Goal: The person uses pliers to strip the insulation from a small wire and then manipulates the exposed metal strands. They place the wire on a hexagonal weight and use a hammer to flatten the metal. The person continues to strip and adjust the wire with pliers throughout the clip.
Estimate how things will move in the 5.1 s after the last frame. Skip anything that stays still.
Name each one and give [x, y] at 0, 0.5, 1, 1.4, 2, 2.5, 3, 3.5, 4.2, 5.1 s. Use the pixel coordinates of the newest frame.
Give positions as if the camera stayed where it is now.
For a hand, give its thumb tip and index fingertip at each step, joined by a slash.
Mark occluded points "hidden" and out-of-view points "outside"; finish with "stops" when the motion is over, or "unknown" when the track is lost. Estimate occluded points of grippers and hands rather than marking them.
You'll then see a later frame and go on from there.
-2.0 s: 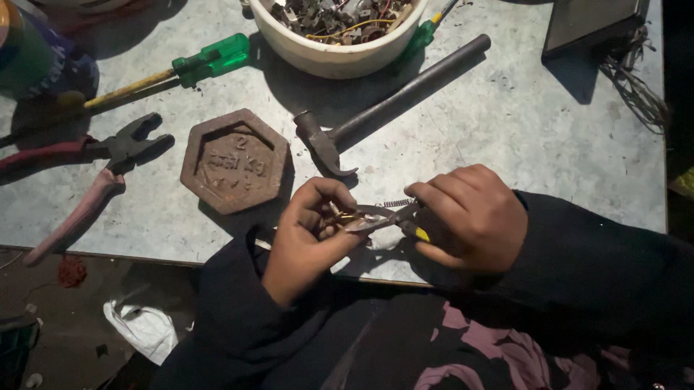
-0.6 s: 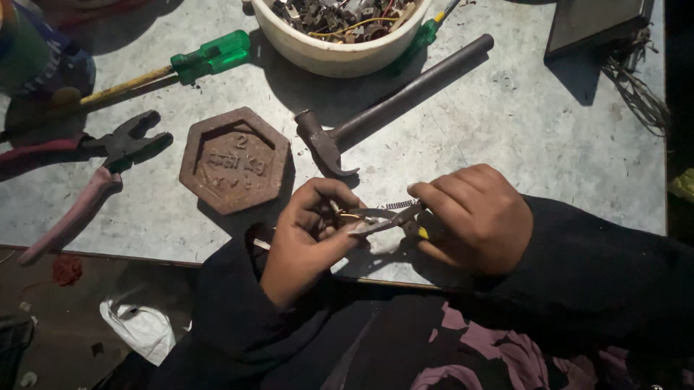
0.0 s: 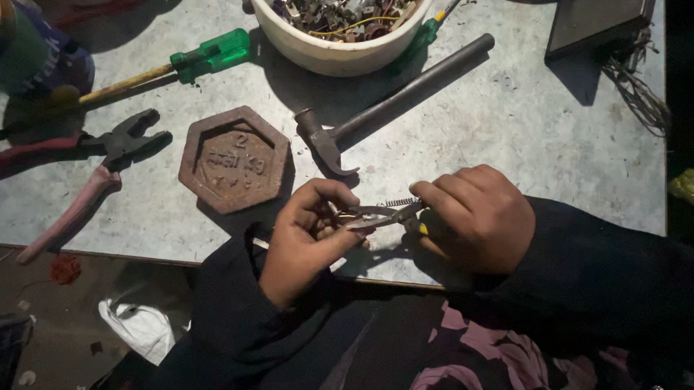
left hand: [356, 234]/[351, 200] [359, 235]/[357, 199] [359, 239]/[362, 210] [361, 238]/[362, 208] [355, 239]/[354, 191] [354, 240]/[359, 192] [355, 229]/[355, 190] [356, 230]/[356, 193] [359, 235]/[358, 204] [353, 233]/[357, 192]

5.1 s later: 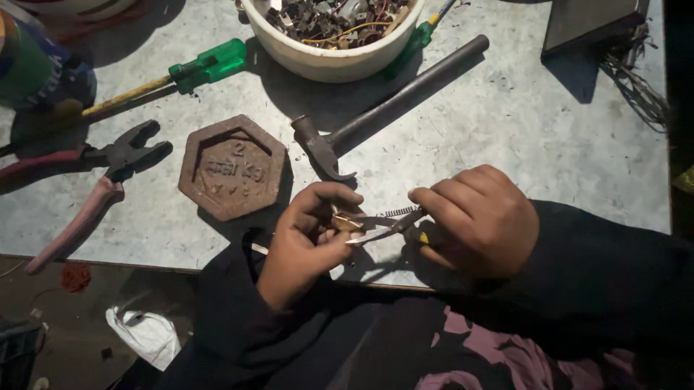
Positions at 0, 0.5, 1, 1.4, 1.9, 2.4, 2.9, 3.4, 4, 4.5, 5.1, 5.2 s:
yellow and red handled cutting pliers: [403, 224] [402, 225] [403, 224] [402, 224] [402, 224] [404, 222] [398, 229] [403, 223] [395, 222] [400, 208] [403, 213] [404, 216]
small metal wire piece: [343, 219] [344, 219] [343, 220] [343, 220] [342, 220] [346, 223] [341, 234] [351, 242] [347, 241] [361, 231] [349, 229] [350, 229]
left hand: [351, 238]/[354, 197] [352, 246]/[356, 199] [354, 244]/[356, 195] [352, 246]/[358, 199] [352, 247]/[359, 198] [361, 243]/[358, 206] [366, 248]/[360, 222] [376, 251]/[362, 228] [380, 249]/[368, 223] [381, 239]/[372, 234] [375, 237]/[363, 232] [378, 238]/[362, 237]
right hand: [429, 244]/[416, 193] [425, 240]/[416, 193] [429, 244]/[416, 194] [421, 242]/[415, 193] [427, 243]/[415, 194] [428, 249]/[417, 200] [429, 256]/[413, 201] [428, 216]/[414, 189] [430, 211]/[426, 191] [434, 199]/[430, 185] [438, 233]/[413, 197] [440, 236]/[409, 205]

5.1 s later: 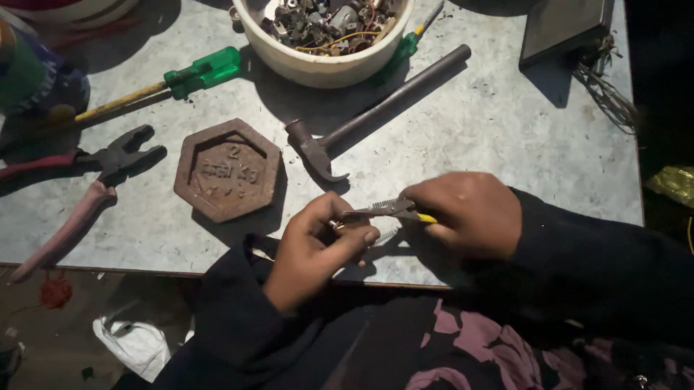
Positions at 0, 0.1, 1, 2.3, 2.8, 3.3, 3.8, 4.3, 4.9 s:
yellow and red handled cutting pliers: [395, 211] [395, 214] [453, 155] [390, 208] [387, 209] [381, 207] [383, 234] [388, 248] [379, 257]
small metal wire piece: [343, 226] [344, 226] [329, 221] [347, 219] [335, 221] [324, 220] [312, 229] [327, 238] [323, 228]
left hand: [368, 233]/[357, 230] [371, 234]/[356, 234] [357, 222]/[344, 217] [359, 230]/[368, 203] [356, 226]/[357, 213] [349, 222]/[345, 213] [341, 221]/[341, 220] [351, 243]/[353, 236] [345, 225]/[347, 222]
right hand: [428, 230]/[403, 196] [430, 232]/[400, 204] [458, 191]/[432, 194] [439, 220]/[418, 196] [426, 218]/[422, 195] [445, 238]/[407, 219] [424, 271]/[405, 247] [417, 285]/[405, 278] [407, 283]/[433, 264]

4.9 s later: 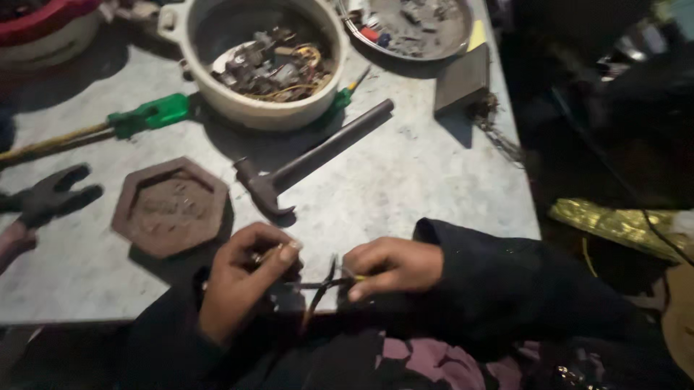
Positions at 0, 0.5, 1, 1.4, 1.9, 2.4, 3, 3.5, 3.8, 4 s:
yellow and red handled cutting pliers: [327, 285] [363, 194] [392, 158] [359, 188] [329, 209] stops
small metal wire piece: [271, 253] [268, 244] [264, 246] [275, 248] [328, 271] [334, 272] [349, 285] [353, 275] stops
left hand: [292, 250]/[294, 248] [282, 242]/[289, 238] [281, 242]/[289, 237] [295, 249]/[291, 246] [334, 277]/[329, 269] [342, 278]/[332, 270] [347, 295]/[341, 277] [341, 282]/[348, 263] [331, 288]/[335, 268] [308, 254]/[322, 247]
right hand: [352, 302]/[375, 282] [395, 241]/[356, 241] [397, 226]/[378, 208] [385, 230]/[373, 199] [364, 280]/[347, 258] [363, 284]/[352, 269] [372, 291]/[367, 284] [377, 284]/[368, 277] [381, 285]/[377, 275] [383, 282]/[382, 266]

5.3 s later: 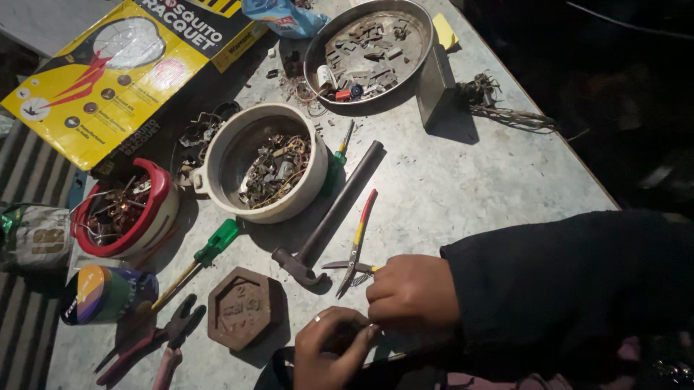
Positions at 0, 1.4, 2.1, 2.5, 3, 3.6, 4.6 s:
small metal wire piece: [371, 326] [372, 319] [213, 329] [239, 289] [228, 297] [234, 292] [227, 300]
dark metal claw hammer: [326, 222] [326, 222] [326, 222] [325, 226] [328, 232] [299, 251] [312, 232]
left hand: [372, 334]/[363, 325] [371, 328]/[363, 320] [224, 329]/[217, 318] [235, 298]/[231, 291] [226, 302]/[221, 292] [228, 296]/[226, 292] [221, 301]/[214, 288]
right hand: [396, 332]/[386, 320] [394, 315]/[374, 306] [346, 236]/[323, 226] [324, 252]/[296, 240] [313, 254]/[282, 242] [290, 283]/[252, 266] [303, 266]/[261, 250]

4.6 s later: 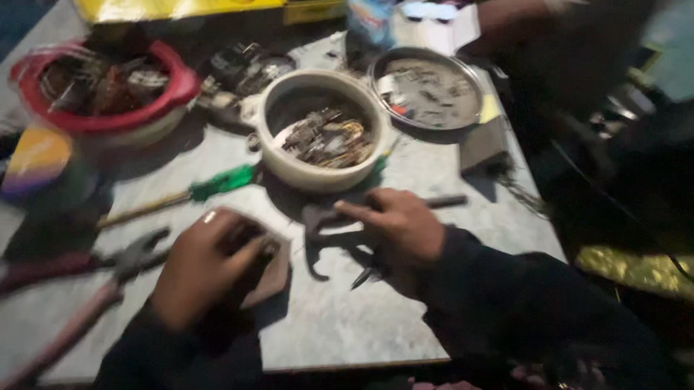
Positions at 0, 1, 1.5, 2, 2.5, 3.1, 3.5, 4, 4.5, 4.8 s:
small metal wire piece: [268, 245] hidden hidden [345, 325] [377, 321] [377, 320] [375, 322] [373, 312] [377, 317] [380, 319]
dark metal claw hammer: [367, 213] [383, 212] stops
left hand: [263, 243]/[256, 227] [383, 318]/[381, 303] [367, 323]/[365, 308] [360, 327]/[354, 313] [355, 327]/[353, 319] [363, 331]/[358, 320] [358, 336]/[351, 324] [352, 333]/[358, 317] [358, 329]/[356, 317] [363, 328]/[361, 315]
right hand: [364, 242]/[339, 208] [425, 324]/[420, 313] [417, 325]/[416, 316] [415, 325]/[404, 315] [428, 328]/[410, 315] [416, 323]/[408, 310] [410, 330]/[405, 322] [407, 324]/[398, 315] [417, 324]/[408, 313] [405, 321]/[397, 309]

